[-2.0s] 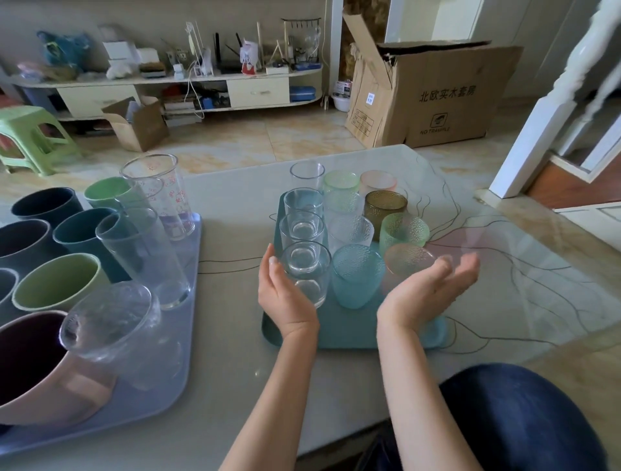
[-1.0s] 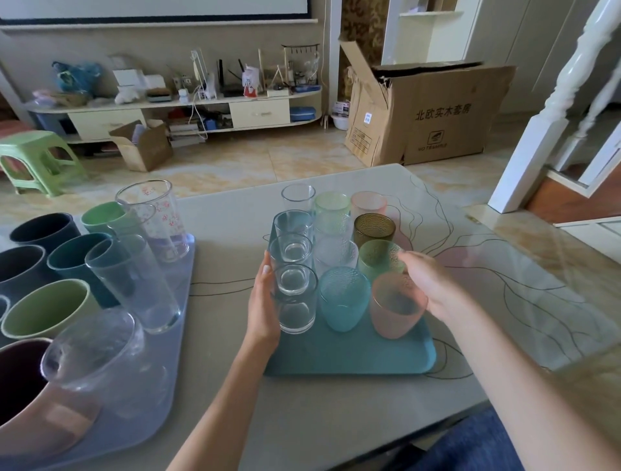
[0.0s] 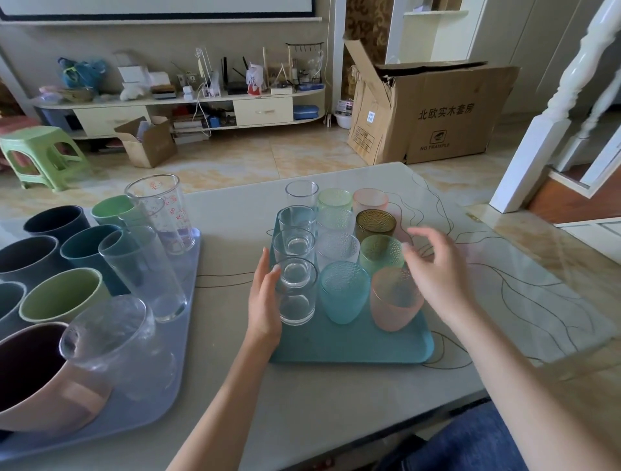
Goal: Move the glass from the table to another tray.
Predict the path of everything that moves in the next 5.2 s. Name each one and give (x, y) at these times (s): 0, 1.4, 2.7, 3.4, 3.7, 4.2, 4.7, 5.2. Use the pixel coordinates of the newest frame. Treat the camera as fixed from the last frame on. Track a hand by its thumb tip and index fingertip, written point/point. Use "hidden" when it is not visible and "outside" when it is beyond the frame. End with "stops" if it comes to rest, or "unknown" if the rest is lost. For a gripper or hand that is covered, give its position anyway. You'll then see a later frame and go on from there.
pink textured glass: (396, 298) (391, 301) (388, 285) stops
left hand: (280, 267)/(267, 248) (329, 301)/(324, 296) (281, 245)/(285, 227) (278, 245)/(285, 236) (280, 245)/(287, 235) (285, 243)/(292, 240) (265, 223)/(270, 222) (270, 203)/(272, 201)
right hand: (403, 238)/(403, 224) (381, 308)/(376, 295) (398, 249)/(407, 259) (336, 238)/(330, 241) (335, 239)/(329, 243) (335, 218)/(329, 225) (396, 200)/(398, 196) (390, 214)/(387, 222)

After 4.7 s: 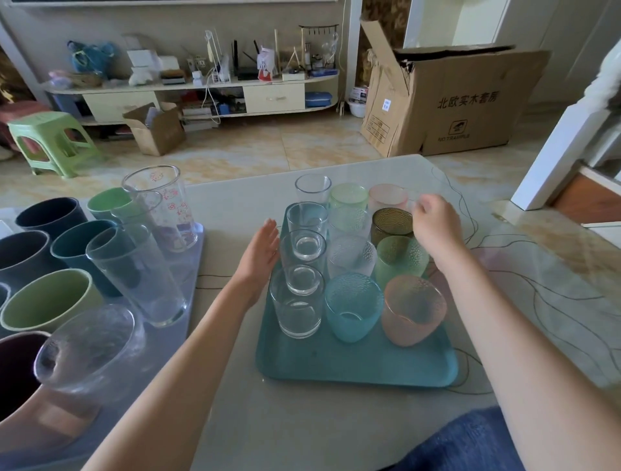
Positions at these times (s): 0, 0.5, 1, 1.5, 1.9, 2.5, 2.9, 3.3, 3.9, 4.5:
teal tray: (355, 315) (355, 315) (355, 315) (355, 315) (355, 315) (355, 315) (355, 315) (353, 312) (359, 287) (356, 270)
left hand: (271, 223)/(278, 220) (277, 200)/(279, 197) (298, 192)/(300, 200) (292, 187)/(294, 196) (293, 183)/(295, 200) (293, 187)/(298, 205) (269, 227)/(279, 222) (269, 280)/(272, 259) (271, 279)/(269, 258) (272, 261)/(272, 242)
right hand: (418, 199)/(419, 195) (409, 215)/(406, 223) (407, 215)/(399, 217) (408, 215)/(399, 221) (388, 196)/(382, 177) (344, 202)/(345, 205) (442, 207)/(436, 199) (429, 298)/(438, 309) (421, 262)/(417, 263) (418, 248)/(418, 254)

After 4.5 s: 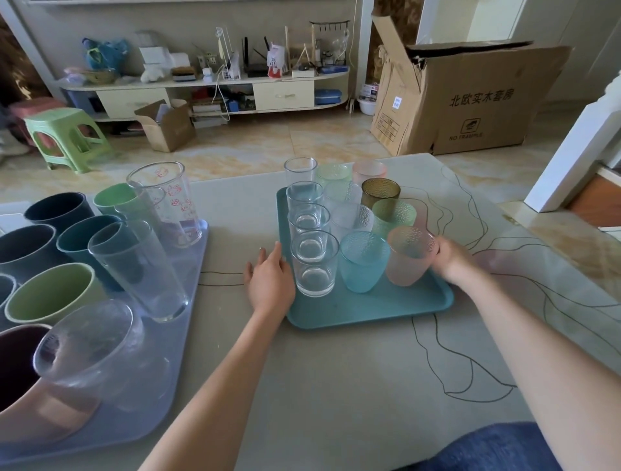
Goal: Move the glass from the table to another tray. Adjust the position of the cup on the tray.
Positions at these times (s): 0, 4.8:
teal tray: (360, 270) (370, 253)
right hand: (424, 249)/(424, 255) (203, 159)/(177, 197)

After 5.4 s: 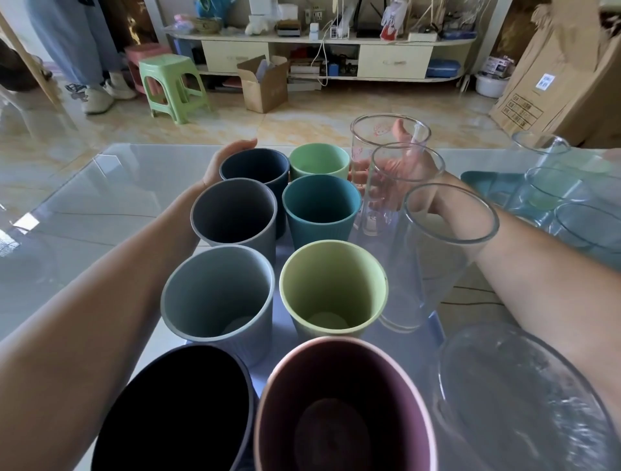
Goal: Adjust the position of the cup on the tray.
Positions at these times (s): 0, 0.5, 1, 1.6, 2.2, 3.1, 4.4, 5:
black cup: (177, 413) (177, 413) (177, 413) (208, 403) (206, 399) (195, 444) (211, 417) (214, 419)
pink mug: (344, 413) (344, 413) (344, 413) (343, 378) (342, 391) (349, 407) (353, 400) (353, 400)
light gray-blue ribbed cup: (221, 303) (221, 303) (221, 303) (221, 303) (221, 303) (221, 303) (205, 300) (214, 296)
right hand: (393, 123)/(348, 177) (487, 152)/(413, 181) outside outside/(515, 436) outside/(521, 465) outside/(216, 410) (224, 332)/(203, 331) (260, 232)/(234, 226)

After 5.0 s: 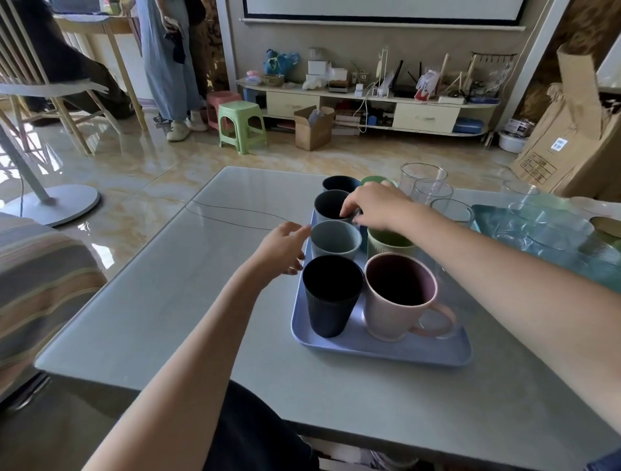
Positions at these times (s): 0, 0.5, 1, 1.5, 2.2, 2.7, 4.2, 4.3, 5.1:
left hand: (310, 224)/(308, 230) (314, 199)/(315, 201) (308, 208)/(324, 207) (312, 212)/(328, 207) (313, 232)/(309, 228) (305, 205)/(298, 220) (308, 226)/(295, 259) (310, 227)/(294, 259) (325, 251)/(319, 276)
right hand: (355, 215)/(339, 213) (369, 197)/(336, 201) (348, 191)/(337, 189) (357, 182)/(336, 185) (345, 192)/(355, 195) (332, 200)/(338, 205) (386, 311)/(380, 305) (388, 310)/(380, 303) (375, 242)/(384, 248)

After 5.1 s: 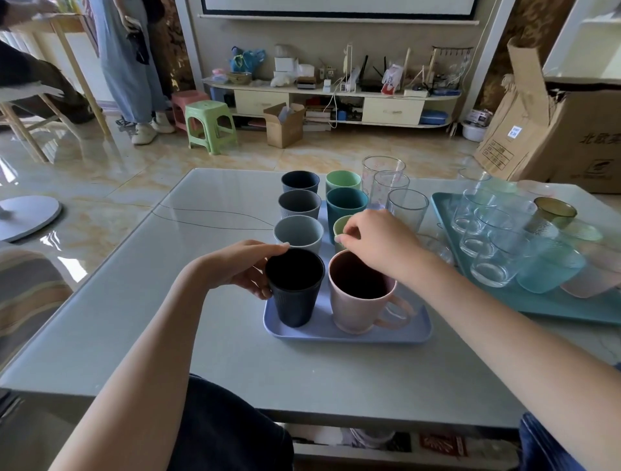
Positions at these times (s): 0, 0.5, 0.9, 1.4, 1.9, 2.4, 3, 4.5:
dark teal ribbed cup: (347, 203) (347, 203) (338, 203) (333, 204) (343, 205) stops
mint green cup: (343, 181) (343, 181) (343, 181) (343, 181) (332, 180) (326, 183) (340, 182) (340, 182)
left hand: (291, 245)/(287, 270) (289, 244)/(285, 273) (273, 219)/(260, 249) (283, 222)/(266, 247) (278, 214)/(265, 246) (283, 215)/(269, 248) (268, 221)/(263, 257) (263, 296)/(271, 301)
right hand: (337, 234)/(347, 239) (333, 240)/(343, 255) (340, 203)/(343, 203) (330, 209)/(333, 211) (341, 181)/(339, 181) (324, 188)/(330, 187) (361, 163)/(357, 170) (420, 215)/(407, 206)

